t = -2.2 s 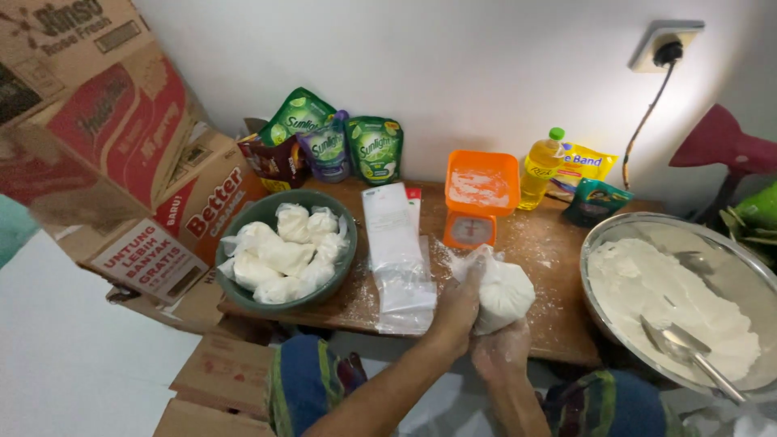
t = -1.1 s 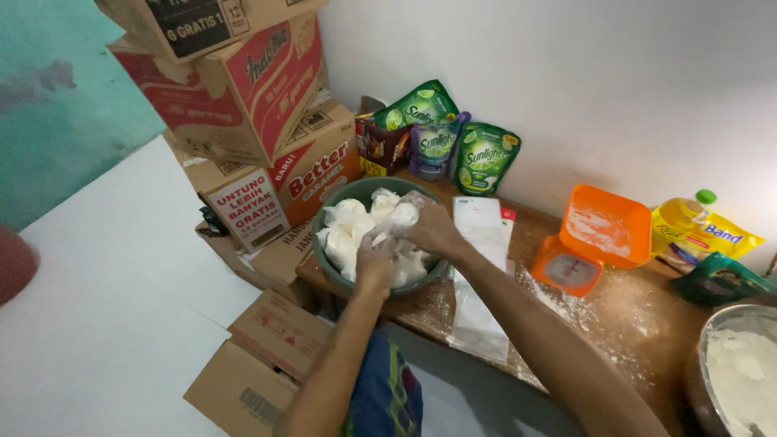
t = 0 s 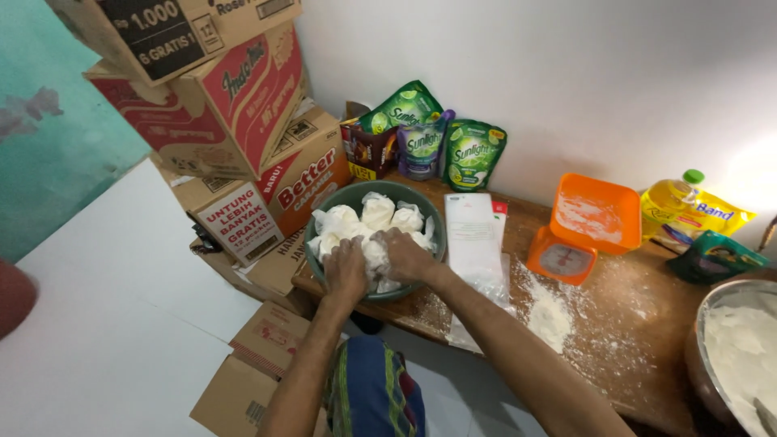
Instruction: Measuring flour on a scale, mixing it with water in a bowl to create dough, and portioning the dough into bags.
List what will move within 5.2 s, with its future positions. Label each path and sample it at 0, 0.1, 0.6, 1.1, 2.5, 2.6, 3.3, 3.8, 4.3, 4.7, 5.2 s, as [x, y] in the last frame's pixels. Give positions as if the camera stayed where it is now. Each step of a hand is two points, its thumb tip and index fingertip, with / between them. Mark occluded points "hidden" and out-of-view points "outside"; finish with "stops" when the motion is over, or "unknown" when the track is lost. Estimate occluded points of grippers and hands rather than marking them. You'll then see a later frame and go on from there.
clear open plastic bag: [477, 303] [477, 303] [477, 303] [472, 306] [549, 276] [561, 279] [578, 314] [601, 306] [601, 323] [596, 325] [610, 335]
left hand: [363, 265]/[360, 240] [361, 261]/[360, 239] [354, 274]/[359, 233] [455, 302]/[458, 298] [531, 308]/[523, 301] [535, 314]/[530, 308] [577, 317]/[546, 327] [633, 326]/[618, 324] [595, 298]/[592, 301] [592, 286]/[593, 297] [579, 302]/[601, 308]
right hand: [382, 269]/[378, 236] [382, 265]/[375, 237] [389, 284]/[389, 251] [474, 330]/[476, 312] [585, 247]/[581, 248] [611, 241]/[608, 242] [587, 330]/[613, 307] [648, 326]/[643, 322] [636, 325]/[631, 329] [621, 338]/[616, 318] [639, 326]/[631, 313]

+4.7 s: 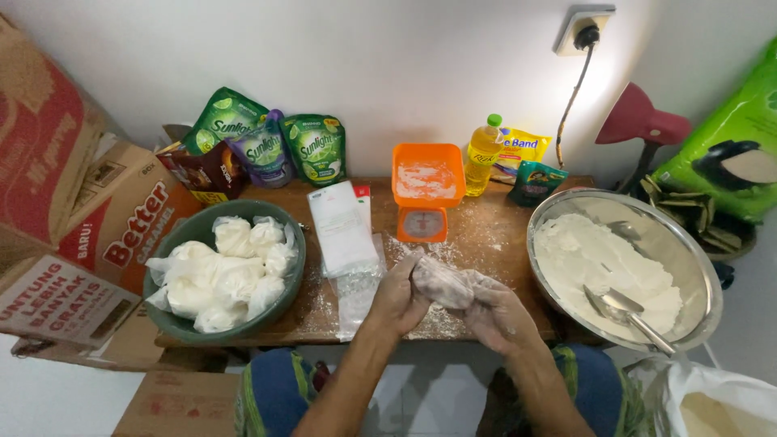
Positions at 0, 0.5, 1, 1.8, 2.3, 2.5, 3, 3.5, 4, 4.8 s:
clear open plastic bag: [442, 283] [458, 287] [458, 267] [456, 288] [485, 276] [505, 279] [543, 278] [595, 265] [607, 260] [573, 259]
metal scoop: [618, 307] [618, 307] [618, 307] [618, 307] [618, 307] [618, 307] [618, 307] [612, 302] [606, 297] [603, 281]
left hand: [429, 250]/[430, 260] [430, 266]/[448, 265] [449, 272]/[437, 261] [438, 272]/[447, 269] [469, 283]/[454, 261] [496, 278]/[492, 273] [511, 284]/[531, 281] [569, 262]/[609, 254] [579, 252]/[606, 256] [556, 260]/[572, 260]
right hand: [462, 287]/[455, 271] [471, 272]/[463, 263] [475, 277]/[484, 263] [480, 279]/[474, 275] [493, 286]/[503, 272] [509, 280]/[511, 269] [561, 277]/[557, 273] [616, 276]/[599, 261] [621, 278]/[626, 274] [639, 298]/[642, 297]

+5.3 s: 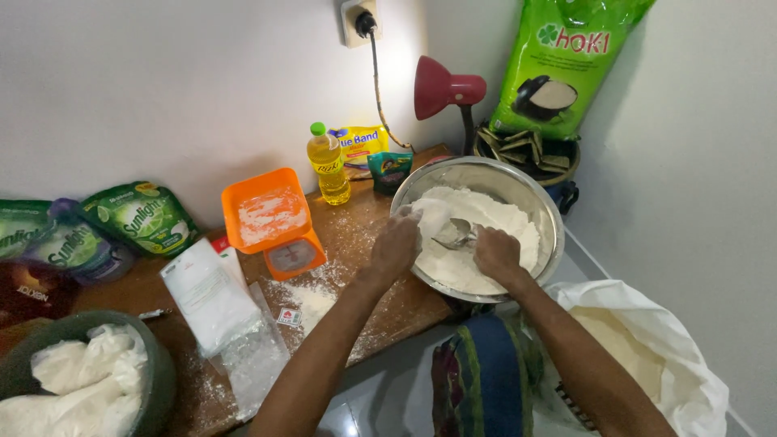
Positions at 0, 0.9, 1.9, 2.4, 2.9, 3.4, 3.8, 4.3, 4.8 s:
clear open plastic bag: [427, 218] [456, 241] [461, 247] [463, 240] [460, 238] [452, 232] [446, 220] [450, 213] [465, 237]
metal scoop: [455, 234] [507, 224] [470, 227] [527, 215] [506, 239] [475, 235] [480, 227] [523, 207] [500, 227]
left hand: [422, 230]/[423, 215] [456, 244]/[446, 222] [468, 261]/[459, 229] [463, 256]/[452, 224] [457, 250]/[446, 217] [451, 249]/[442, 216] [446, 238]/[438, 203] [458, 223]/[445, 189] [465, 249]/[457, 214]
right hand: [481, 247]/[479, 232] [540, 237]/[541, 225] [483, 227]/[494, 229] [551, 212]/[557, 214] [533, 243]/[534, 239] [502, 254]/[497, 237] [511, 247]/[504, 231] [559, 222]/[557, 209] [543, 228]/[540, 219]

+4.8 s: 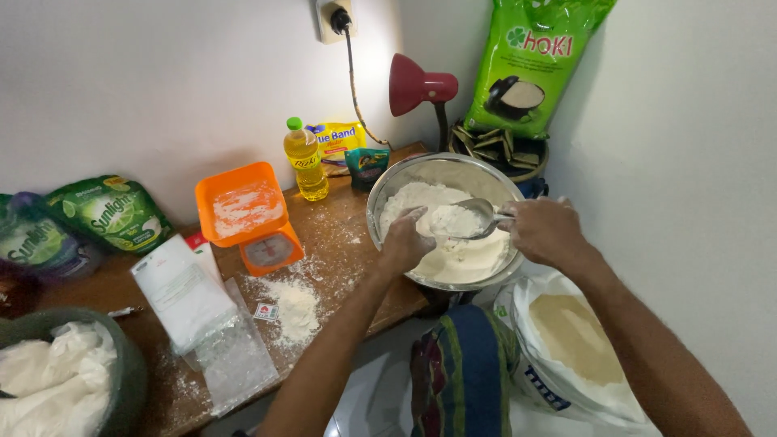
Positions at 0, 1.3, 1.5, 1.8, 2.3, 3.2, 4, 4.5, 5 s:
clear open plastic bag: [435, 231] [437, 228] [438, 230] [442, 229] [438, 216] [233, 162] [251, 188] [250, 178] [253, 179]
metal scoop: [467, 220] [467, 240] stops
left hand: [435, 241]/[428, 208] [437, 244]/[436, 209] [438, 244]/[441, 209] [440, 241]/[445, 207] [435, 220]/[438, 193] [213, 146]/[225, 122] [241, 166]/[240, 160] [223, 154]/[211, 146] [240, 156]/[206, 161]
right hand: [506, 220]/[504, 211] [476, 261]/[488, 264] [472, 231]/[485, 234] [452, 220]/[458, 222] [454, 203]/[456, 204] [247, 134]/[248, 137] [248, 158]/[267, 168] [251, 144]/[277, 164] [248, 153]/[270, 170]

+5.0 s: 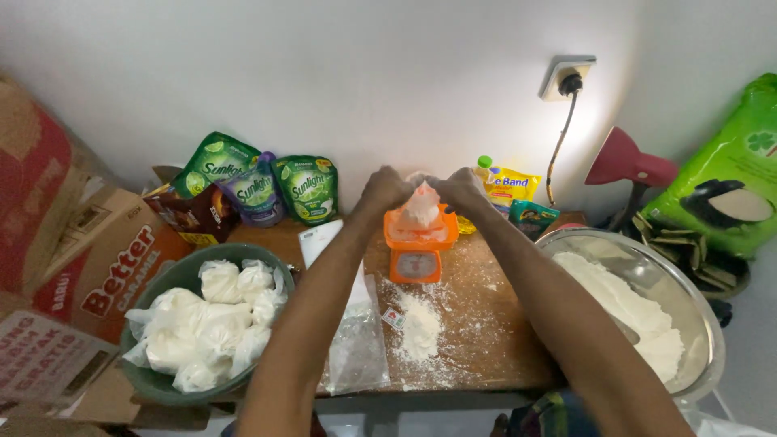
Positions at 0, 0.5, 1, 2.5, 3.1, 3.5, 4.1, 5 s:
clear open plastic bag: [421, 204] [439, 186] [578, 281] [571, 340] stops
metal scoop: [629, 333] [629, 333] [629, 333] [644, 328] [595, 292] [601, 297] [641, 329] [613, 325]
left hand: [423, 181]/[388, 176] [425, 174]/[417, 170] [572, 266]/[555, 260] [559, 334]/[577, 315] [554, 335]/[570, 314] [554, 335]/[569, 311] [563, 343]/[570, 311] [569, 350]/[574, 312]
right hand: [428, 180]/[439, 201] [462, 164]/[462, 161] [603, 270]/[604, 272] [680, 347]/[683, 352] [619, 321]/[622, 307] [640, 333]/[628, 317] [698, 348]/[690, 345] [629, 330]/[634, 344]

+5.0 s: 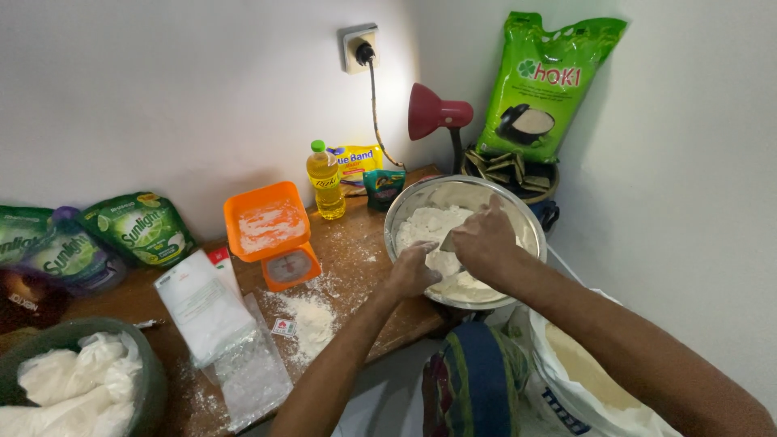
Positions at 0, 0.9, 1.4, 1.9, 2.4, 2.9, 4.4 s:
clear open plastic bag: [443, 265] [443, 264] [441, 264] [443, 265] [437, 229] [344, 164] [262, 188]
metal scoop: [453, 240] [480, 258] [473, 257] [471, 257] [469, 258] [469, 258] hidden
left hand: [443, 275]/[439, 243] [441, 275]/[437, 242] [440, 277]/[437, 243] [438, 274]/[436, 244] [441, 230]/[436, 203] [333, 155]/[338, 132] [236, 173]/[236, 168]
right hand: [464, 240]/[471, 249] [496, 269]/[506, 267] [490, 276]/[497, 274] [455, 262]/[456, 265] [457, 218]/[458, 221] [363, 140]/[364, 145] [272, 163]/[290, 173]

